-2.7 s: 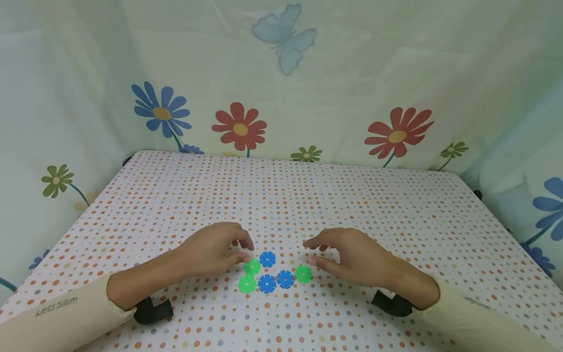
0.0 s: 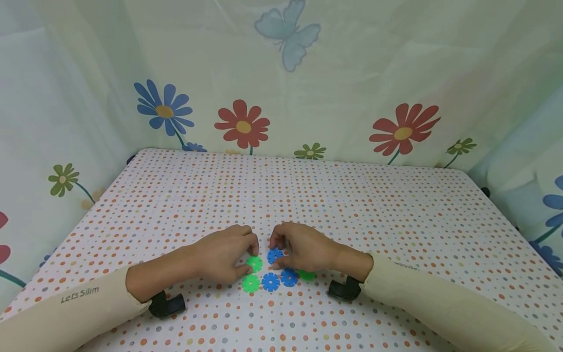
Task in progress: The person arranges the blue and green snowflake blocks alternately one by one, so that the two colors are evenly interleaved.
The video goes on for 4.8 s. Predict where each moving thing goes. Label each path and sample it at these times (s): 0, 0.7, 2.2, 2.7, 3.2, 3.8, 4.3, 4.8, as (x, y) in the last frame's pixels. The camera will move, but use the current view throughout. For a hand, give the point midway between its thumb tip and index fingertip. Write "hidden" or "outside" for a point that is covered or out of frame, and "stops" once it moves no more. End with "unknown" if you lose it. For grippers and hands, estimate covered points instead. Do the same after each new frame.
green snowflake block: (254, 264) (251, 258) (257, 255) (254, 240) (254, 223) (256, 212) stops
blue snowflake block: (275, 257) (275, 258) (275, 258) (276, 249) (279, 245) (280, 243) (280, 229) (278, 211)
left hand: (264, 265) (263, 260) (270, 254) (265, 240) (265, 222) (267, 211) stops
right hand: (284, 259) (283, 259) (285, 258) (286, 250) (288, 247) (290, 244) (291, 230) (289, 211)

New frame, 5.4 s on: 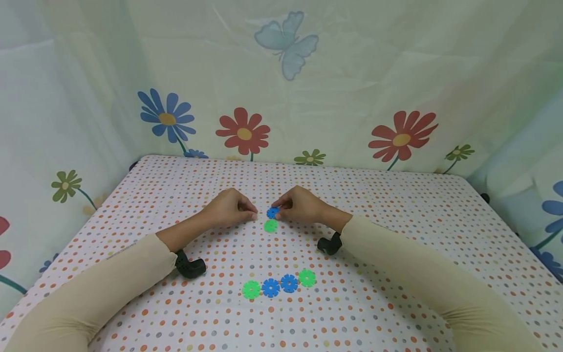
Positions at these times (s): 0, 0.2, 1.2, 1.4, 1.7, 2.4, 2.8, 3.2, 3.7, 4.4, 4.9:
green snowflake block: (270, 226) (270, 226) (270, 226) (282, 235) (283, 235) (278, 227) (269, 218) (266, 214) (264, 210) (263, 210) (259, 210)
blue snowflake block: (273, 212) (273, 212) (296, 220) (304, 227) (308, 233) (308, 233) (308, 233) (308, 233) (306, 233) (307, 233) (294, 228)
left hand: (269, 215) (269, 214) (294, 239) (294, 239) (293, 237) (290, 228) (282, 221) (276, 214) (275, 207) (274, 211) (270, 211)
right hand: (286, 212) (286, 212) (309, 220) (316, 227) (321, 232) (321, 232) (321, 232) (321, 232) (321, 233) (320, 232) (307, 228)

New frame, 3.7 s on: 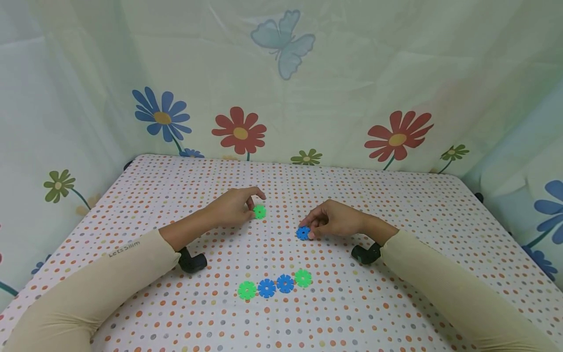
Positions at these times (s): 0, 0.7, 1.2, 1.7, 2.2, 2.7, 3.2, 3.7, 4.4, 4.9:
blue snowflake block: (303, 233) (303, 233) (290, 228) (272, 215) (268, 213) stops
right hand: (317, 232) (317, 232) (303, 228) (286, 215) (282, 212) (281, 213) (281, 213) (281, 213) (282, 213) (298, 246)

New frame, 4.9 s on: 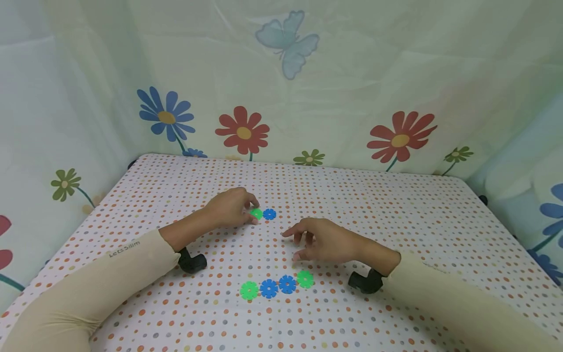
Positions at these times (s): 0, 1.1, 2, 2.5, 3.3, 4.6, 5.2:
green snowflake block: (304, 280) (304, 280) (304, 280) (304, 279) (306, 280) (297, 244) (287, 215)
left hand: (271, 214) (283, 214) stops
right hand: (300, 246) (318, 270) (317, 273) (315, 281) (318, 280) (310, 244) (301, 215)

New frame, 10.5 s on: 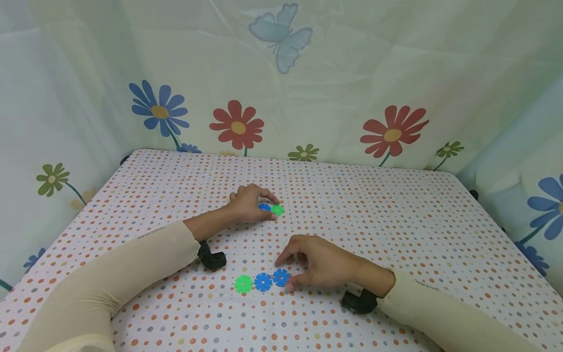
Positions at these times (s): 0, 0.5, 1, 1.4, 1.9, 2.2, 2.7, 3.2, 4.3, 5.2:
blue snowflake block: (281, 278) (282, 279) (282, 278) (283, 278) (282, 280) (279, 281) (279, 279) (294, 239) (292, 209) (291, 209)
right hand: (293, 277) (294, 278) (295, 278) (296, 276) (294, 279) (291, 281) (291, 277) (306, 239) (306, 208) (305, 207)

